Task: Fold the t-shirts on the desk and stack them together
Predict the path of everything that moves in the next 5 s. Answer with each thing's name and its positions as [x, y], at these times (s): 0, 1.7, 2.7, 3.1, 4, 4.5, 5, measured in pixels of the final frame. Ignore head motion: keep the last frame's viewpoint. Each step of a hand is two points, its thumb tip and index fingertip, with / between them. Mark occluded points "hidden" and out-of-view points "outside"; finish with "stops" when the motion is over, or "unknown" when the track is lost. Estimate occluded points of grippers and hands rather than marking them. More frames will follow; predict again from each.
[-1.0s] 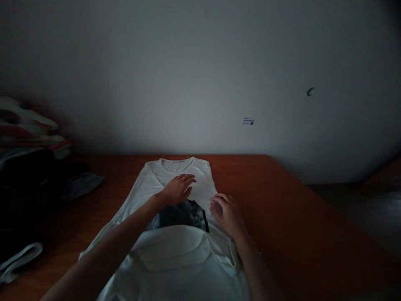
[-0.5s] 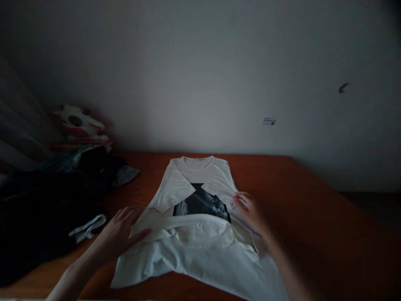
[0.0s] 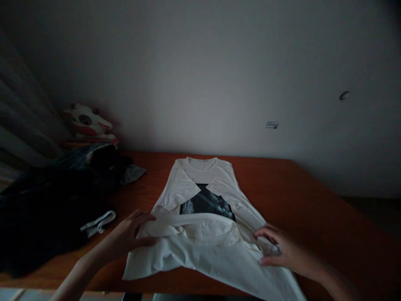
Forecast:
white t-shirt with dark print: [204, 222] [205, 199] [203, 233] [205, 227] [203, 218] [204, 215] [203, 212]
left hand: [154, 237]/[156, 220] [137, 178]/[137, 176] [104, 233]/[115, 220] [162, 178]/[161, 178] [161, 163]/[155, 163] [174, 172]/[176, 165] [187, 180]/[182, 173]
right hand: [260, 259]/[255, 240] [272, 191]/[265, 186] [281, 240]/[280, 240] [251, 189]/[253, 191] [253, 177]/[248, 171] [236, 177]/[235, 168] [216, 181]/[218, 175]

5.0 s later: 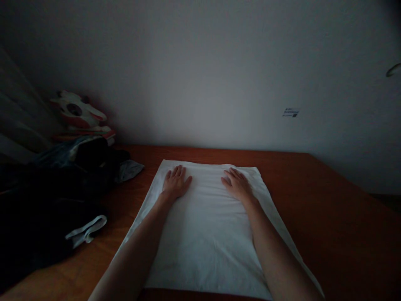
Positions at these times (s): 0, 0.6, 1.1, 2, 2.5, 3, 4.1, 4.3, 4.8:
white t-shirt with dark print: [210, 219] [210, 219] [210, 219] [210, 219] [210, 219] [215, 213] [250, 209] [256, 209] [297, 204]
left hand: [189, 177]/[185, 169] [188, 179]/[185, 169] [176, 175]/[174, 167] [135, 186]/[139, 180] [134, 186]/[138, 180] [135, 187]/[139, 180] [134, 184]/[137, 179] [135, 186]/[137, 179] [158, 189]/[162, 181]
right hand: [223, 178]/[224, 171] [234, 176]/[236, 172] [243, 178]/[245, 171] [239, 180]/[245, 171] [212, 237]/[195, 208] [208, 225]/[198, 198] unknown

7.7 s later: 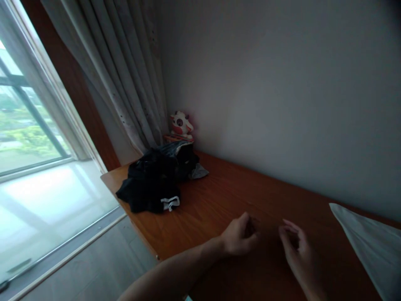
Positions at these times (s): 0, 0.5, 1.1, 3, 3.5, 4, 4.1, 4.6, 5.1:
black t-shirt with white trim and red logo: [149, 191] [149, 191] [222, 215] [251, 219] [263, 233] [245, 235] [246, 237] [253, 248] [248, 241]
left hand: [261, 238]/[259, 224] [180, 208]/[173, 191] [272, 252]/[279, 259] [223, 186]/[222, 182] [246, 226]/[254, 213] [231, 191]/[227, 183] [235, 200]/[233, 182] [239, 203]/[240, 202] unknown
right hand: [281, 227]/[284, 223] [279, 228]/[282, 224] [285, 225]/[280, 222] [321, 233]/[313, 225] [294, 245]/[291, 229] [325, 233]/[322, 220] [291, 233]/[304, 219] [325, 235]/[318, 230] [300, 229]/[312, 226]

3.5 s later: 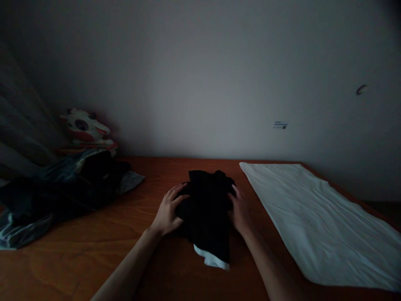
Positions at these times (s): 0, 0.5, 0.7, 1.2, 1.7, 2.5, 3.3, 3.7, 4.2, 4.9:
black t-shirt with white trim and red logo: [206, 211] [192, 222] [194, 222] [200, 229] [196, 226] [195, 237] [195, 239] [206, 237] [207, 230] [202, 215]
left hand: [186, 215]/[191, 199] [167, 189]/[164, 182] [172, 196]/[167, 179] [175, 197]/[177, 195] unknown
right hand: [224, 207]/[221, 195] [235, 188]/[235, 179] [220, 200]/[225, 184] [236, 189]/[234, 187] [223, 194]/[231, 187] [217, 206]/[222, 204] [212, 212]/[218, 196] [228, 203]/[225, 196] [245, 195]/[247, 199] [242, 185]/[240, 185]

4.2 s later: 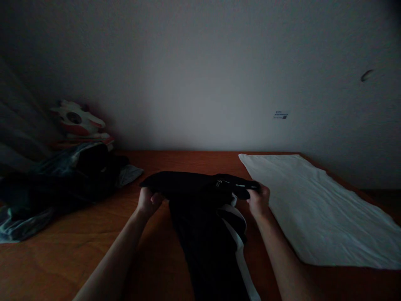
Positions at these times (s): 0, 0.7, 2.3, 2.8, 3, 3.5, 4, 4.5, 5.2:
black t-shirt with white trim and red logo: [207, 219] [202, 204] [198, 193] [194, 195] [195, 194] [194, 199] [194, 205] stops
left hand: [162, 184]/[159, 191] [167, 176]/[166, 178] [178, 191]/[181, 192] [157, 173]/[170, 178] unknown
right hand: [244, 185]/[246, 189] [241, 176]/[239, 176] [227, 183]/[228, 185] [216, 193]/[219, 187] [215, 193]/[216, 188] [226, 187]/[228, 185] [238, 183]/[244, 178] [246, 178]/[250, 175] [246, 181]/[245, 180]

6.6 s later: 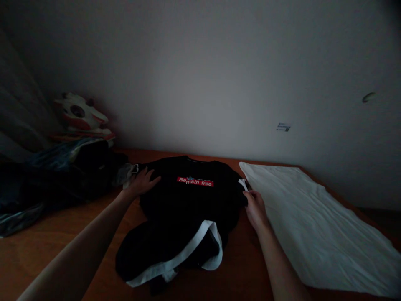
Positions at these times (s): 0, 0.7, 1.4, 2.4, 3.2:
black t-shirt with white trim and red logo: [188, 212] [185, 209] [187, 209] [187, 209] [190, 222]
left hand: [160, 178]/[153, 170] [160, 180]/[154, 168] [158, 178]/[157, 169] [130, 242]/[138, 227] unknown
right hand: [244, 190]/[246, 190] [254, 173]/[254, 171] [246, 189]/[247, 183] [237, 204]/[235, 206] [283, 238]/[284, 246]

